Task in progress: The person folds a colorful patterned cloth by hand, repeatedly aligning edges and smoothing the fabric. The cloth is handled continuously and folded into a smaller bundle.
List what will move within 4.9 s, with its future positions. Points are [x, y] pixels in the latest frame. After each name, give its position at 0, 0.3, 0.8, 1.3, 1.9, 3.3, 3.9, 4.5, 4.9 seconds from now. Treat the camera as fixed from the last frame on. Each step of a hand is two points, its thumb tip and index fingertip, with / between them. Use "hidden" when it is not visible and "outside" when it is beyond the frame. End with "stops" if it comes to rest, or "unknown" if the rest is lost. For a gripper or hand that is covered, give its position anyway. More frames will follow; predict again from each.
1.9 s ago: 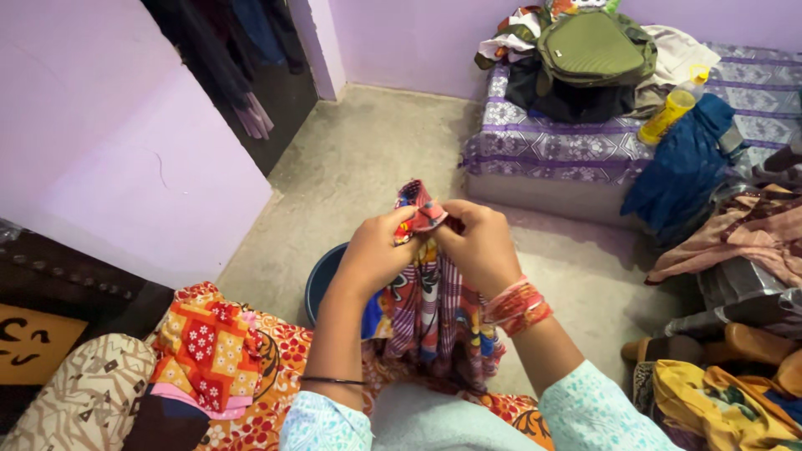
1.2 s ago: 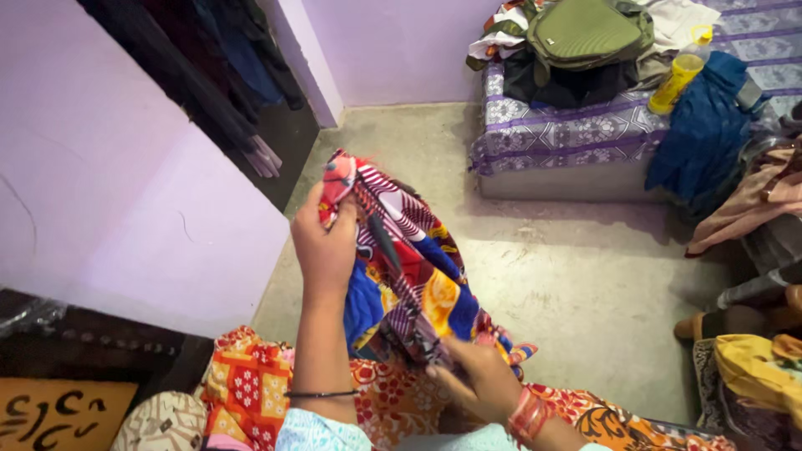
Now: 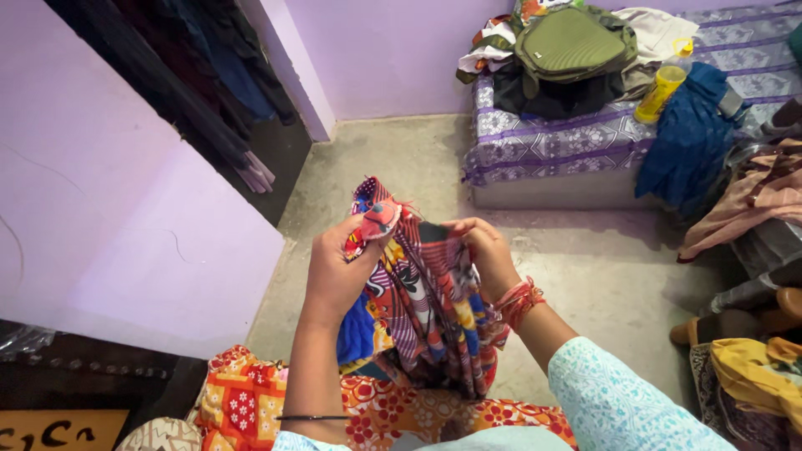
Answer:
red multicolored floral and plaid cloth: [424, 298] [424, 299] [420, 291] [408, 297] [407, 289] [398, 285] [398, 295] [457, 233] [462, 262]
left hand: [387, 233]/[384, 220] [388, 234]/[388, 220] [369, 222]/[360, 209] [352, 202]/[344, 187] [345, 190]/[337, 180] [366, 217]/[362, 198] [315, 221]/[303, 203] [257, 184]/[244, 167] [320, 209]/[309, 183]
right hand: [464, 233]/[453, 230] [437, 242]/[428, 233] [470, 237]/[466, 232] [477, 295]/[472, 286] [471, 295]/[489, 299] [467, 280]/[462, 235] [511, 245]/[503, 231] [749, 85]/[746, 60] [703, 156]/[691, 136]

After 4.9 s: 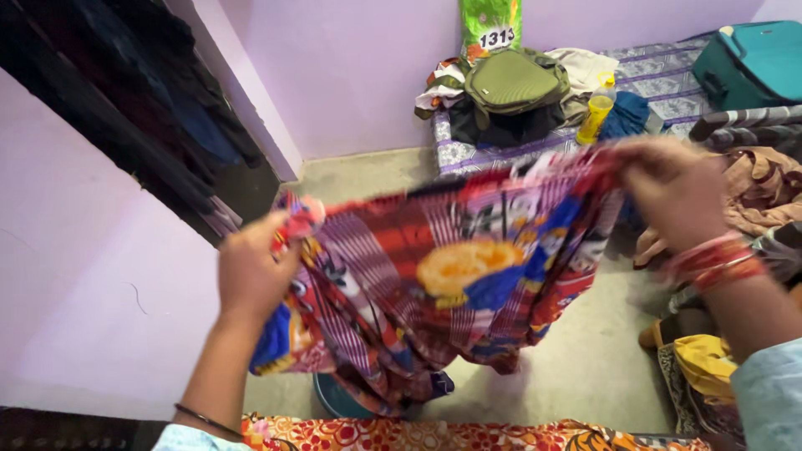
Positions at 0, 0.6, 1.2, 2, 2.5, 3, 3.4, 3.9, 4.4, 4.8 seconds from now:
red multicolored floral and plaid cloth: [432, 276] [417, 326] [473, 348] [436, 281] [427, 274] [417, 283] [441, 300] [462, 312] [486, 307] [510, 294]
left hand: [300, 236]/[289, 213] [305, 288]/[292, 284] [456, 308]/[453, 286] [385, 187]/[381, 177] [383, 185]/[380, 173] [381, 196]/[378, 185] [373, 223]/[363, 208] [367, 228]/[353, 216] [374, 231]/[362, 216] [393, 215]/[380, 203]
right hand: [625, 168]/[613, 153] [541, 239]/[539, 232] [458, 284]/[455, 274] [503, 358]/[501, 341] [488, 334]/[472, 306] [481, 299]/[453, 265] [533, 278]/[516, 259] [603, 289]/[595, 274] [635, 259]/[627, 241] [675, 199]/[647, 220]

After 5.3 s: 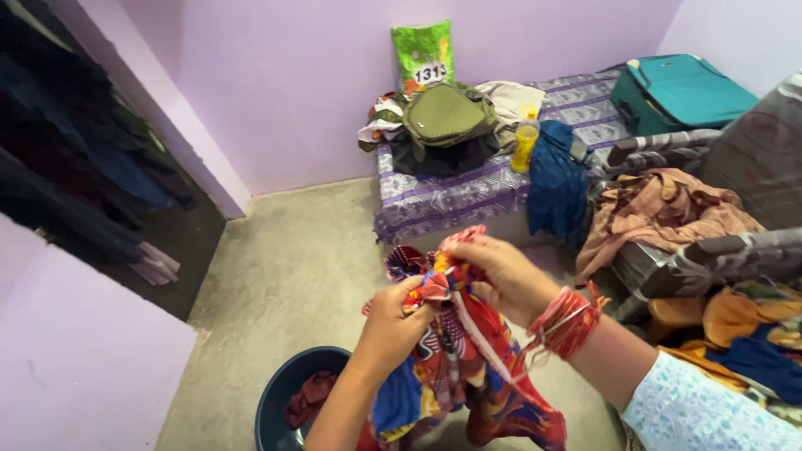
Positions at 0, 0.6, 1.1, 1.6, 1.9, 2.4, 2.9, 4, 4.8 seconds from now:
red multicolored floral and plaid cloth: [457, 357] [438, 368] [439, 360] [434, 365] [439, 366] [459, 375] [466, 383] [463, 339] [420, 398]
left hand: [434, 306]/[437, 291] [436, 298]/[426, 314] [415, 292]/[409, 310] [432, 299]/[425, 299] [445, 309]/[439, 307] [475, 332]/[473, 320] [490, 349]/[485, 333] [387, 255]/[396, 268] [378, 416]/[362, 386]
right hand: [459, 246]/[451, 252] [440, 253]/[427, 258] [458, 249]/[443, 253] [417, 277]/[415, 278] [432, 299]/[438, 285] [467, 308]/[458, 296] [466, 334]/[461, 309] [561, 279]/[555, 261] [444, 389]/[455, 366]

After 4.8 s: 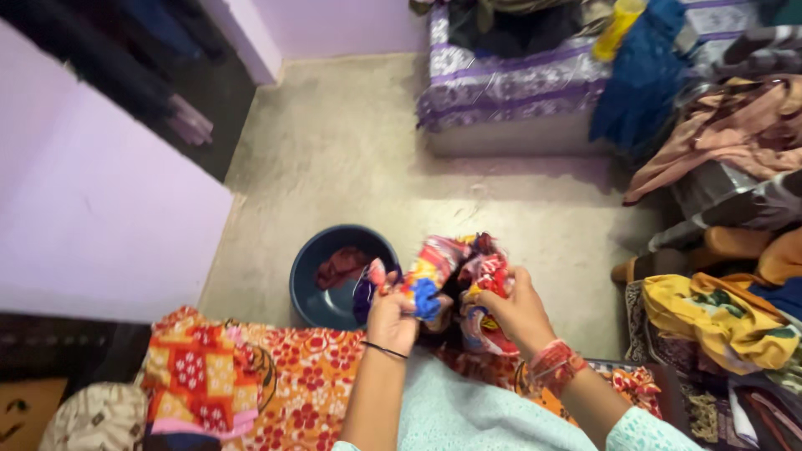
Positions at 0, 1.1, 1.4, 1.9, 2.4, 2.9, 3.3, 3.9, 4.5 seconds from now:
red multicolored floral and plaid cloth: [451, 294] [403, 295] [397, 287] [398, 293] [395, 291] [392, 281] [405, 248] [440, 91] [326, 160]
left hand: [407, 303]/[393, 273] [383, 263]/[378, 246] [375, 244]/[372, 229] [386, 255]/[386, 233] [407, 275]/[384, 222] [385, 233]/[387, 188] [375, 158]/[391, 92] unknown
right hand: [480, 292]/[494, 271] [443, 258]/[439, 250] [427, 257]/[436, 235] [420, 245]/[419, 241] [432, 232]/[410, 225] [410, 245]/[403, 194] [416, 217]/[407, 196] [593, 31]/[623, 16] [390, 81]/[432, 37]

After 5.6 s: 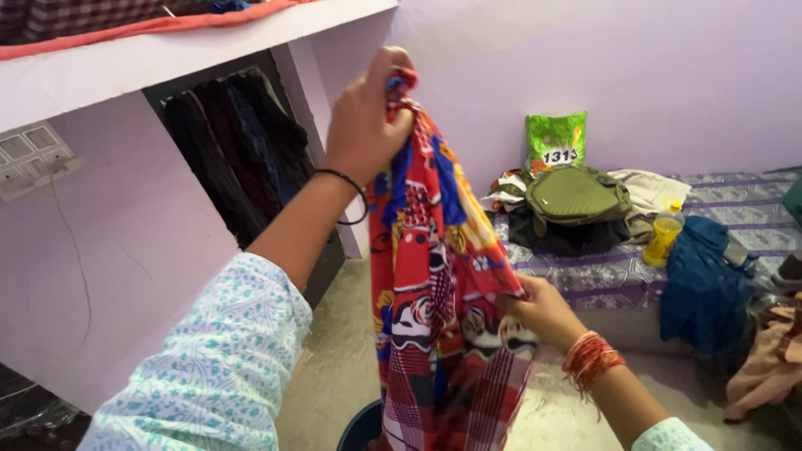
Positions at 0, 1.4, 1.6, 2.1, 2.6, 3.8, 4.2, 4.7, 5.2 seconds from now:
red multicolored floral and plaid cloth: [441, 282] [456, 300] [452, 305] [443, 316] [438, 350] [438, 343] [446, 344] [448, 344] [451, 351]
left hand: [404, 105]/[404, 63] [431, 176]/[438, 133] [430, 169]/[435, 128] [424, 174]/[425, 133] [395, 207]/[395, 169] [411, 212]/[413, 174] [416, 209]/[418, 173] [420, 214]/[422, 178] [424, 220]/[426, 186]
right hand: [494, 299]/[489, 288] [473, 325]/[491, 310] [490, 331]/[501, 325] [467, 350]/[475, 339] [442, 408]/[453, 380] [444, 389]/[447, 363] [450, 381]/[453, 364] [463, 374]/[481, 343] [478, 369]/[487, 344]

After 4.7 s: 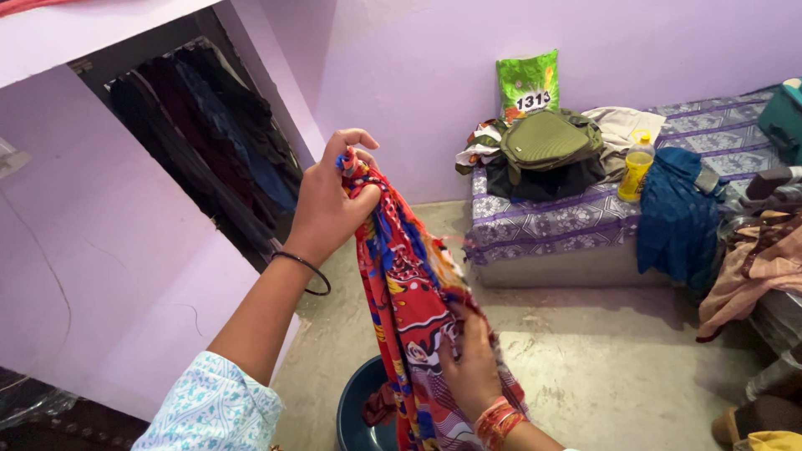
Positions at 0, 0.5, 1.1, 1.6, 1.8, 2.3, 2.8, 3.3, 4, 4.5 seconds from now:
red multicolored floral and plaid cloth: [420, 313] [424, 319] [457, 313] [433, 318] [437, 302] [410, 366] [380, 375] [352, 332] [351, 333] [359, 361]
left hand: [371, 185]/[367, 145] [377, 191]/[373, 154] [342, 199]/[340, 160] [298, 218]/[275, 190] [268, 223]/[245, 197] [291, 340]/[276, 331] [386, 343]/[375, 320] [337, 305]/[338, 293] [264, 274]/[266, 269] [249, 267]/[250, 266]
right hand: [443, 337]/[459, 305] [459, 330]/[466, 305] [530, 261]/[525, 252] [513, 241]/[510, 238] [543, 188]/[544, 188] [476, 289]/[479, 288] [371, 317]/[374, 314] [362, 327]/[373, 296] outside/[396, 439] outside

